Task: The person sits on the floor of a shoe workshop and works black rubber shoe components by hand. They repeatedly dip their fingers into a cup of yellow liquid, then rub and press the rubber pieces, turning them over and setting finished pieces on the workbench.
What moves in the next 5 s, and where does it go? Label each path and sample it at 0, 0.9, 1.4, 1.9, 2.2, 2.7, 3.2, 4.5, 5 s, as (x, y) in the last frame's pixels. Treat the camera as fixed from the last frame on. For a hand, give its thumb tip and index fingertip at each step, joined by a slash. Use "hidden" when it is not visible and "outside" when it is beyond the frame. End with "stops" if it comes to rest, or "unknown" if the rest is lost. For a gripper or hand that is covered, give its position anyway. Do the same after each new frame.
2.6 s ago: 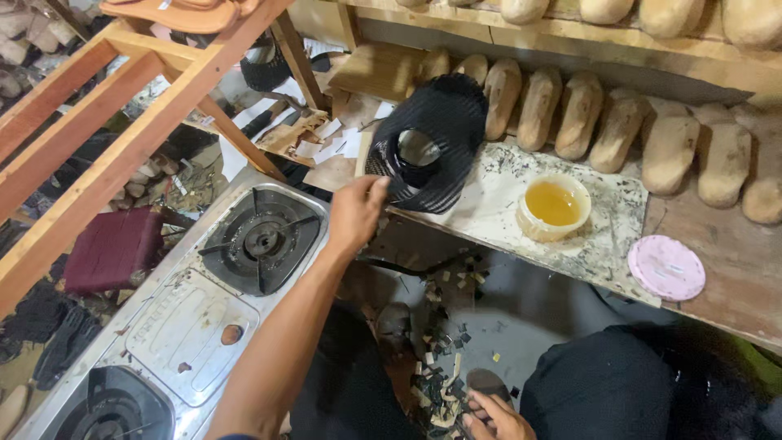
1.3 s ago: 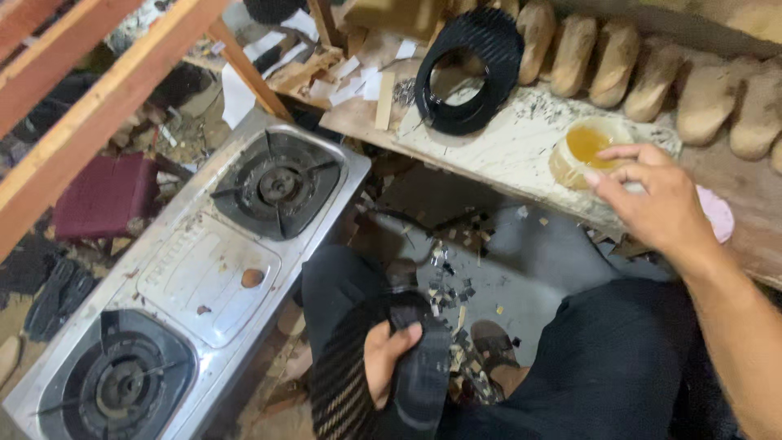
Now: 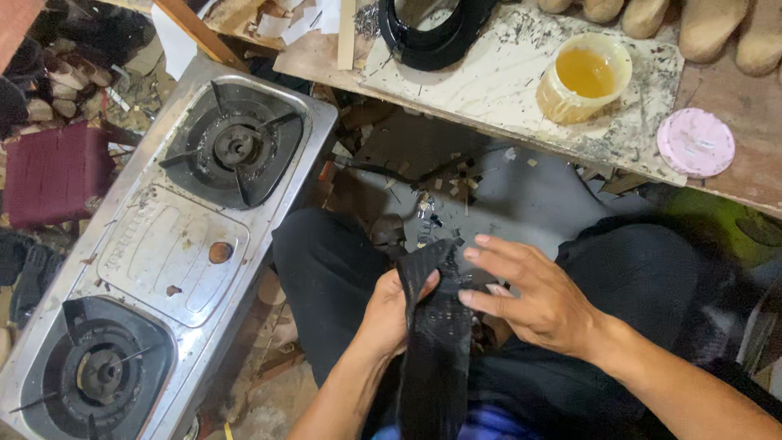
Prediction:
black mesh shoe upper: (436, 336) (376, 333) (422, 326) (417, 323) (416, 312) (381, 326) (406, 324) (410, 331) (383, 314)
left hand: (433, 273)/(446, 274) (377, 261)/(392, 260) (426, 256)/(437, 250) (415, 265)/(428, 260) (416, 262)/(421, 240) (378, 265)/(393, 261) (407, 250)/(434, 251) (409, 265)/(424, 270) (386, 245)/(402, 245)
right hand: (489, 295)/(463, 295) (579, 116)/(594, 131) (474, 284)/(456, 258) (482, 290)/(456, 283) (459, 304)/(451, 250) (559, 117)/(586, 73) (485, 276)/(478, 239) (515, 193)/(514, 164) (577, 77)/(594, 73)

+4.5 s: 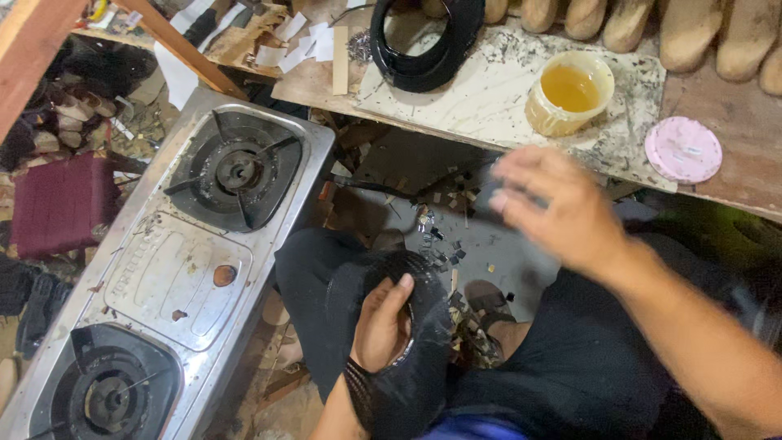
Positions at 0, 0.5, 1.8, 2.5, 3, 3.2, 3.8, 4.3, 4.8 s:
black mesh shoe upper: (409, 348) (381, 332) (415, 339) (414, 345) (414, 335) (419, 336) (419, 339) (402, 343) (414, 340)
left hand: (406, 282)/(421, 286) (381, 264)/(397, 263) (406, 263)/(418, 253) (422, 300)/(436, 298) (416, 283)/(432, 281) (423, 285)/(441, 276) (421, 288)/(438, 273) (395, 276)/(408, 269) (419, 302)/(421, 326)
right hand: (504, 208)/(502, 180) (558, 94)/(574, 90) (487, 306)/(461, 291) (550, 131)/(571, 104) (497, 248)/(493, 221) (477, 304)/(447, 283) (482, 311)/(454, 300) (471, 313)/(451, 280) (521, 161)/(521, 127)

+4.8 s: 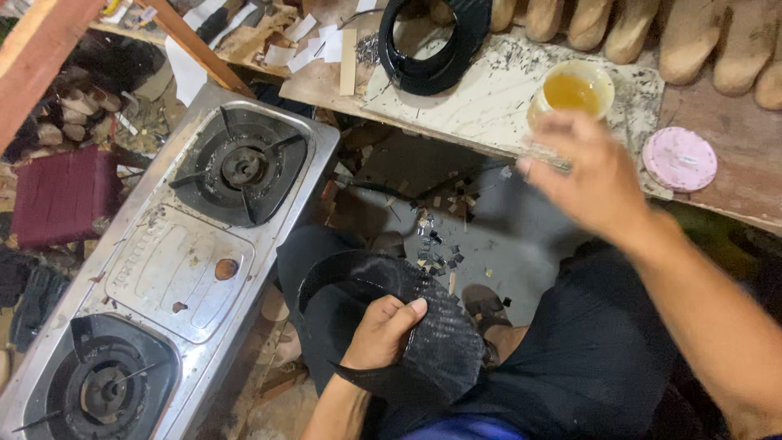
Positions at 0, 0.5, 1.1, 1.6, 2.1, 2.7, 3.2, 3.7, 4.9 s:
black mesh shoe upper: (415, 342) (399, 341) (423, 343) (423, 350) (415, 350) (404, 351) (424, 361) (424, 373) (406, 358)
left hand: (421, 305)/(423, 328) (404, 297)/(400, 324) (428, 311)/(430, 334) (439, 316)/(455, 317) (432, 319)/(449, 316) (423, 319)/(440, 314) (453, 335)/(470, 318) (456, 349)/(470, 335) (431, 321)/(446, 307)
right hand: (525, 171)/(526, 138) (554, 135)/(570, 142) (492, 306)/(468, 289) (473, 332)/(462, 266) (544, 136)/(560, 107) (550, 175)/(555, 174) (493, 316)/(460, 309) (486, 320)/(461, 311) (496, 297)/(469, 290)

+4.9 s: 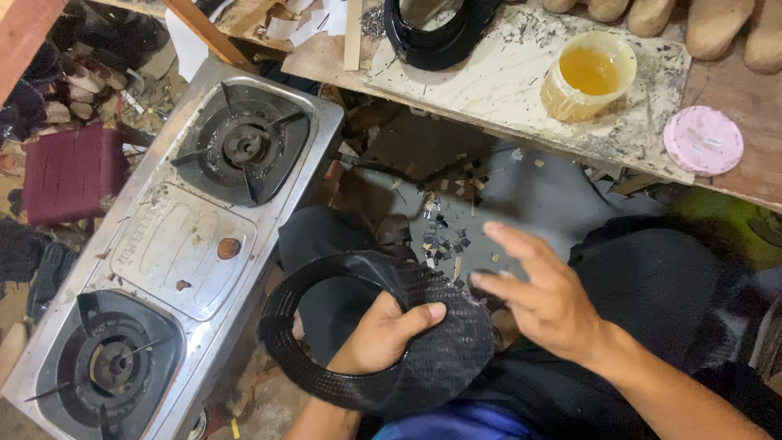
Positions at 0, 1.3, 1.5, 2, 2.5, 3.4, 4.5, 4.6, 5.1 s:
left hand: (437, 308)/(452, 294) (404, 285)/(419, 283) (412, 283)/(431, 273) (427, 289)/(441, 274) (435, 304)/(449, 286) (434, 306)/(448, 287) (426, 286)/(419, 288) (428, 284)/(424, 273) (430, 291)/(438, 280)
right hand: (505, 286)/(477, 278) (572, 107)/(596, 90) (581, 117)/(595, 124) (489, 304)/(478, 268) (490, 300)/(466, 273) (495, 297)/(468, 275) (535, 200)/(538, 163) (534, 194)/(539, 160) (556, 127)/(577, 82)

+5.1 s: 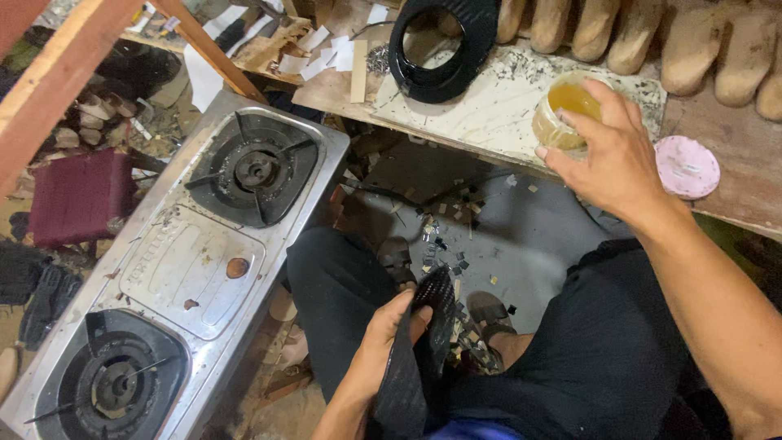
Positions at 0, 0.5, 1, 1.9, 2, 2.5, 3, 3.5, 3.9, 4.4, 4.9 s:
black mesh shoe upper: (415, 357) (409, 343) (418, 342) (429, 346) (430, 351) (430, 360) (434, 338) (413, 339) (415, 336) (424, 330) (434, 339)
left hand: (433, 310)/(440, 299) (411, 295)/(417, 298) (418, 292)/(423, 291) (438, 315)/(444, 298) (440, 325)/(452, 302) (445, 335)/(462, 313) (443, 313)/(461, 281) (415, 290)/(419, 288) (418, 297)/(418, 282) (424, 295)/(425, 286) (440, 309)/(444, 287)
right hand: (546, 157)/(563, 117) (546, 128)/(570, 109) (575, 130)/(585, 137) (482, 319)/(466, 286) (482, 316)/(466, 284) (485, 317)/(462, 286) (484, 294)/(468, 275) (541, 212)/(535, 187) (550, 151)/(571, 113) (495, 290)/(488, 254) (489, 314)/(469, 293)

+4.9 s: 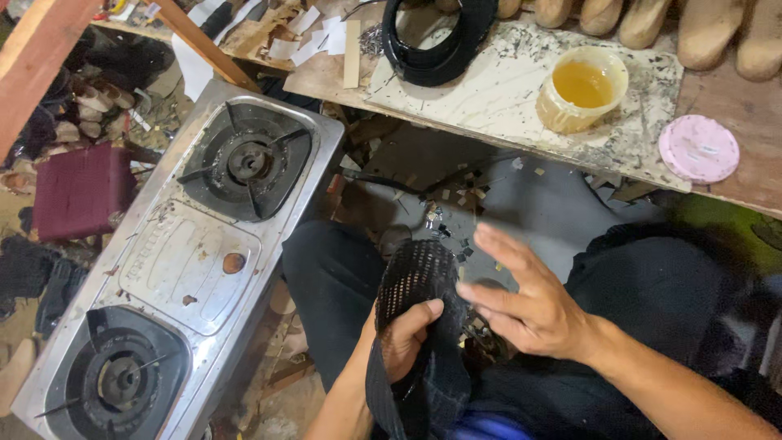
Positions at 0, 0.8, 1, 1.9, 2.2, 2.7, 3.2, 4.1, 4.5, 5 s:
black mesh shoe upper: (428, 335) (420, 326) (425, 325) (423, 321) (433, 334) (421, 321) (414, 304) (420, 295) (419, 294) (418, 318)
left hand: (433, 304)/(438, 281) (423, 279)/(424, 285) (430, 290)/(437, 284) (428, 281)/(437, 274) (447, 290)/(448, 297) (430, 272)/(435, 274) (442, 293)/(443, 301) (443, 276)/(458, 274) (439, 276)/(450, 276) (444, 291)/(453, 265)
right hand: (485, 308)/(463, 288) (474, 305)/(457, 284) (456, 317)/(451, 252) (494, 279)/(488, 249) (481, 298)/(464, 273) (485, 302)/(460, 298) (510, 231)/(514, 193) (477, 319)/(453, 303) (498, 316)/(479, 303) (486, 313)/(477, 290)

